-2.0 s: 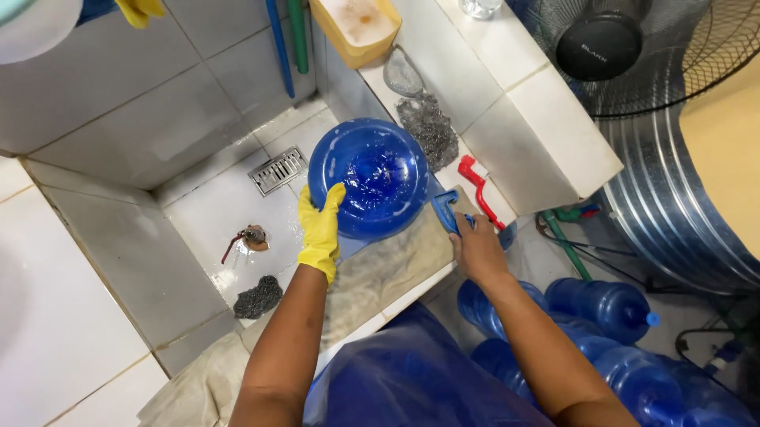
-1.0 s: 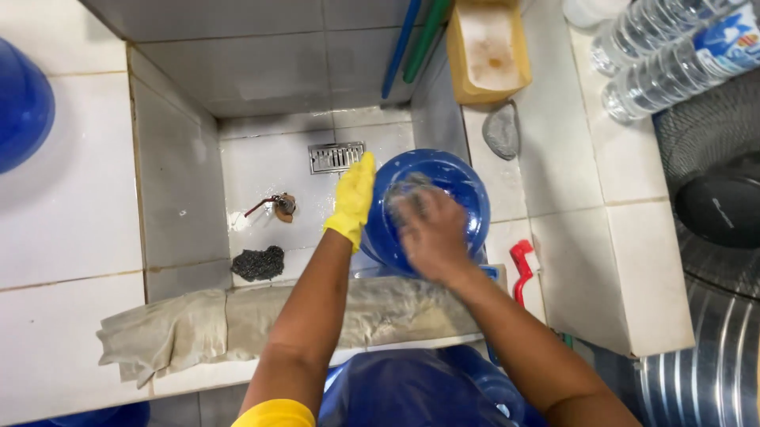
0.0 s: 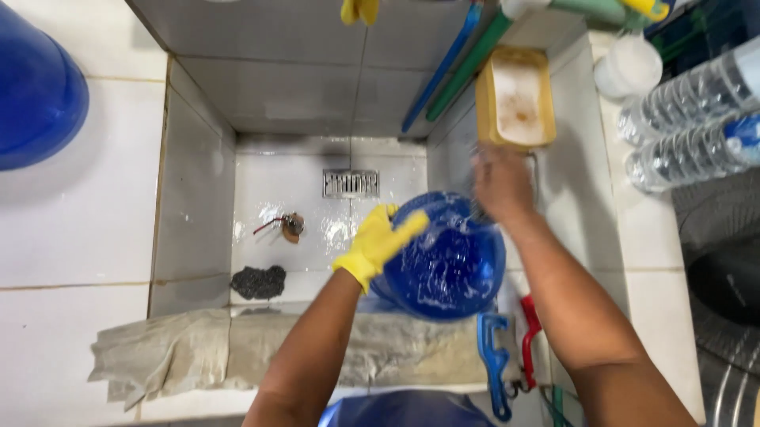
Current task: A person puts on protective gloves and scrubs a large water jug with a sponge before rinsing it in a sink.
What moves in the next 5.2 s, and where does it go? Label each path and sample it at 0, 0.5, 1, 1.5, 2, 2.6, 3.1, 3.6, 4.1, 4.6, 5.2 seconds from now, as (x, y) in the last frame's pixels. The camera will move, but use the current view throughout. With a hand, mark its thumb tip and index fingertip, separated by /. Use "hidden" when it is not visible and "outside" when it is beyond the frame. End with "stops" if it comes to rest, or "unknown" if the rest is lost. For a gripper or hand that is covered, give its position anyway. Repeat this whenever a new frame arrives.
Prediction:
gray mesh scrubbing sponge: (482, 196) (514, 148) (392, 213) (468, 217) (468, 249) (445, 221) (384, 217) (432, 234) (453, 230) (403, 203) (477, 221)
left hand: (423, 215)/(404, 216) (394, 205)/(401, 194) (378, 195)/(396, 189) (404, 215)/(404, 202) (428, 240)/(405, 214) (423, 251)/(393, 211) (424, 252)/(386, 215) (442, 204)/(426, 192) (428, 260)/(392, 218) (424, 259)/(381, 214) (447, 230)/(439, 189)
right hand: (475, 157)/(477, 150) (502, 115)/(500, 110) (392, 218)/(399, 216) (447, 245)/(447, 217) (452, 264)/(457, 240) (417, 193)/(427, 201) (405, 211)/(409, 212) (419, 253)/(417, 225) (415, 197)/(415, 193) (409, 203)/(411, 206) (467, 237)/(468, 209)

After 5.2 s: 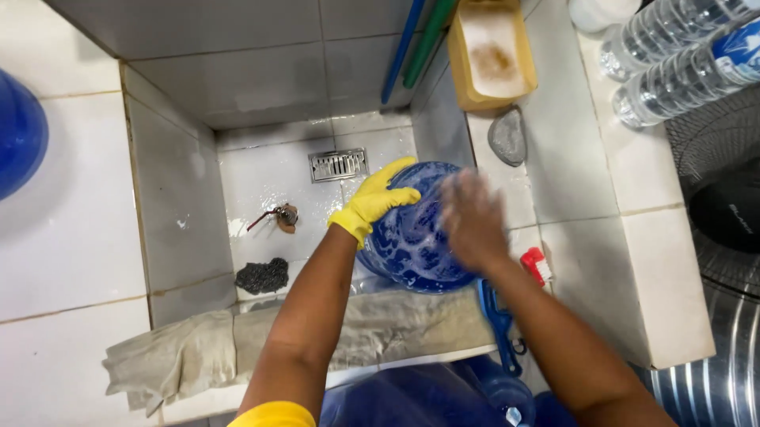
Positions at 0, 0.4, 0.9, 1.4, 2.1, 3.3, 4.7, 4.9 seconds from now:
gray mesh scrubbing sponge: (456, 190) (437, 187) (367, 196) (443, 199) (373, 200) (371, 196) (444, 192) (431, 163)
left hand: (429, 203)/(418, 162) (410, 234)/(367, 198) (414, 243)/(366, 209) (422, 225)/(409, 171) (420, 249)/(363, 219) (414, 235)/(366, 205) (414, 246)/(369, 221) (401, 197)/(370, 184)
right hand: (452, 207)/(450, 178) (412, 153)/(419, 154) (373, 200)/(370, 201) (433, 224)/(429, 193) (374, 206)/(374, 212) (373, 205)/(377, 201) (418, 157)/(424, 168) (429, 169)/(429, 161)

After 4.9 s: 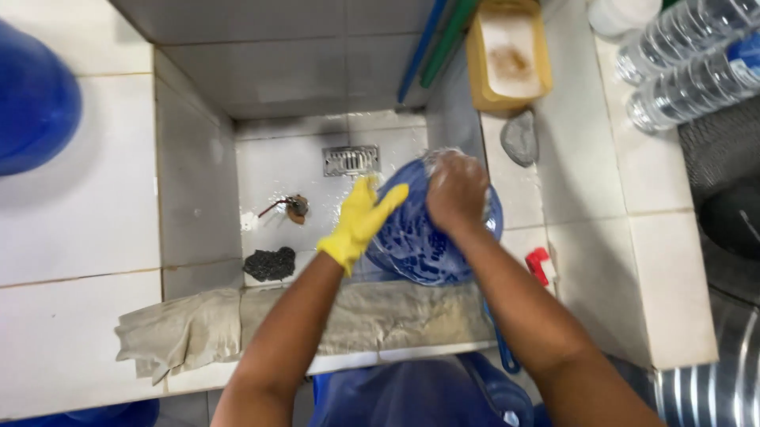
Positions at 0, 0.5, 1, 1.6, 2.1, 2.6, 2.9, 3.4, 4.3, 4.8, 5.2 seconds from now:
large blue water jug: (430, 221) (444, 222) (439, 225) (442, 229) (435, 225) (430, 232) (437, 225) (410, 224) (303, 212) (233, 204) (232, 179)
gray mesh scrubbing sponge: (444, 161) (409, 183) (465, 189) (440, 214) (474, 180) (402, 186) (468, 167) (527, 216) stops
left hand: (413, 190)/(384, 179) (428, 209)/(393, 172) (422, 221)/(392, 192) (423, 203)/(403, 172) (421, 218)/(382, 189) (421, 245)/(375, 219) (421, 233)/(376, 207) (390, 221)/(359, 191) (300, 208)/(272, 172) (218, 181)/(193, 156) (175, 168)/(161, 157)
right hand: (442, 167)/(442, 160) (408, 198)/(409, 188) (437, 159)/(442, 167) (426, 233)/(433, 206) (457, 185)/(462, 170) (392, 188)/(401, 189) (462, 159)/(467, 164) (469, 188)/(481, 187) (361, 174)/(376, 170) (336, 119)/(385, 90) outside

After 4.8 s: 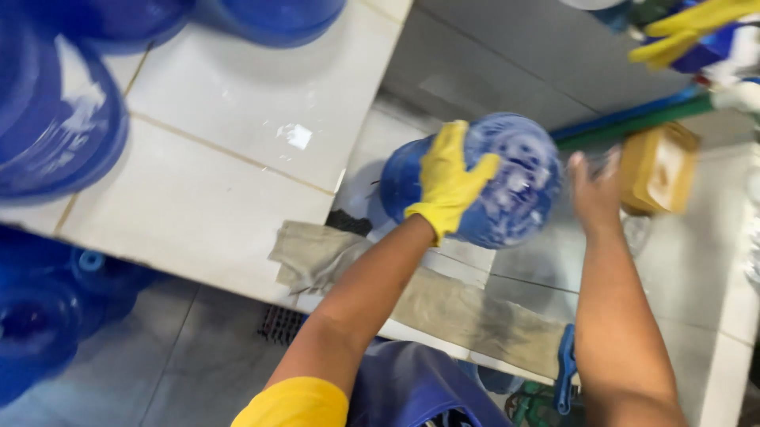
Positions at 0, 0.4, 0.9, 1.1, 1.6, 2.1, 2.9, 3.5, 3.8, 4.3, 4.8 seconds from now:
large blue water jug: (481, 180) (500, 163) (491, 147) (498, 145) (487, 127) (507, 185) (516, 142) (508, 149) (506, 143) (486, 124) (505, 201)
left hand: (493, 159)/(461, 124) (481, 135)/(441, 112) (483, 113)/(444, 88) (494, 115)/(484, 101) (495, 110)/(489, 95) (513, 178)/(517, 165) (498, 137)/(503, 119) (528, 137)/(512, 116) (501, 117)/(497, 102) (467, 87)/(461, 74) (516, 189)/(519, 174)
right hand: (581, 157)/(621, 156) (737, 64)/(735, 60) (505, 152)/(509, 122) (507, 133)/(511, 117) (475, 159)/(492, 133) (475, 118)/(469, 126) (543, 149)/(536, 143) (513, 163)/(509, 141) (522, 141)/(523, 123) (498, 151)/(511, 142) (480, 151)/(471, 146)

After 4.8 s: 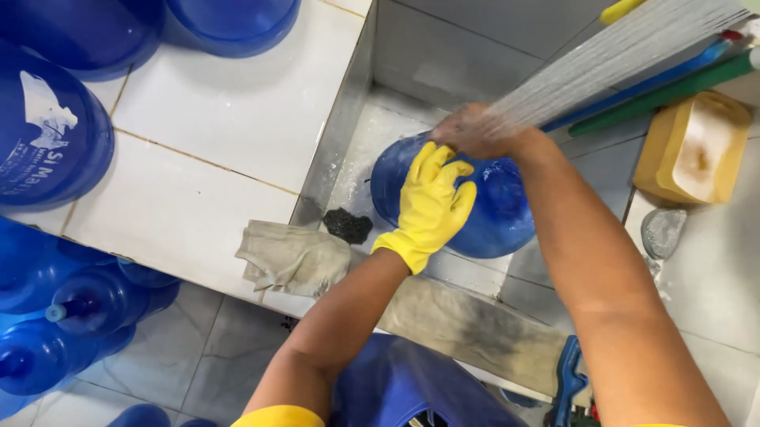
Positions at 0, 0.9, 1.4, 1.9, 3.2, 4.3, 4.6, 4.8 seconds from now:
large blue water jug: (463, 197) (450, 158) (451, 205) (455, 171) (442, 110) (456, 171) (468, 179) (453, 157)
left hand: (469, 183)/(468, 166) (512, 223)/(507, 186) (502, 282)/(504, 254) (525, 222)/(514, 206) (425, 90)/(419, 70) (453, 164)/(464, 147) (408, 105)/(408, 96) (417, 116)/(419, 93)
right hand: (434, 143)/(433, 138) (540, 154)/(551, 138) (498, 138)/(498, 147) (470, 112)/(461, 97) (449, 128)/(478, 107) (466, 156)/(471, 142) (506, 186)/(514, 169) (480, 155)/(486, 143)

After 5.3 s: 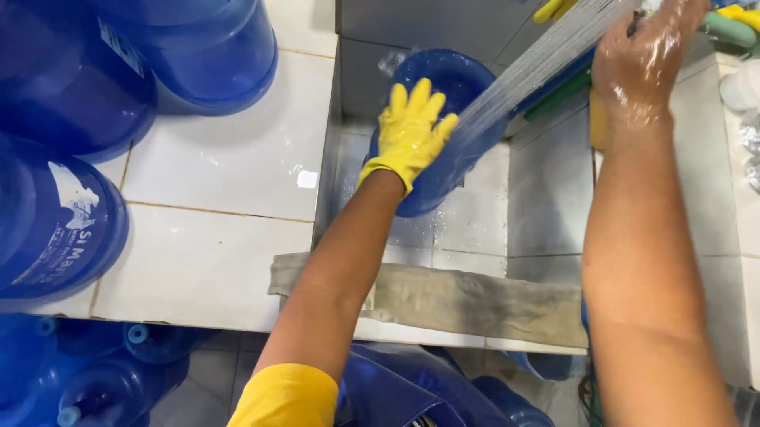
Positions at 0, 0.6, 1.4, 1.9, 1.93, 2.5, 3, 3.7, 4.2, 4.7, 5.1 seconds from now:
large blue water jug: (437, 128) (477, 159) (445, 168) (450, 186) (449, 184) (454, 161) (453, 144) (433, 126) (411, 135) (447, 161) (451, 148)
left hand: (451, 116)/(442, 93) (466, 187)/(465, 153) (413, 151)/(377, 143) (429, 152)/(403, 128) (427, 148)/(401, 126) (421, 149)/(406, 119) (415, 130)/(397, 107) (402, 96)/(379, 77) (389, 119)/(364, 99) (450, 142)/(422, 109) (500, 90)/(491, 83)
right hand: (637, 13)/outside (588, 40)/(599, 17) (501, 153)/(511, 135) (502, 155)/(516, 138) (504, 153)/(517, 137) (495, 177)/(513, 149) (555, 80)/(635, 41) (484, 115)/(494, 97) (466, 113)/(467, 109) (469, 125)/(461, 116) (505, 149)/(512, 133)

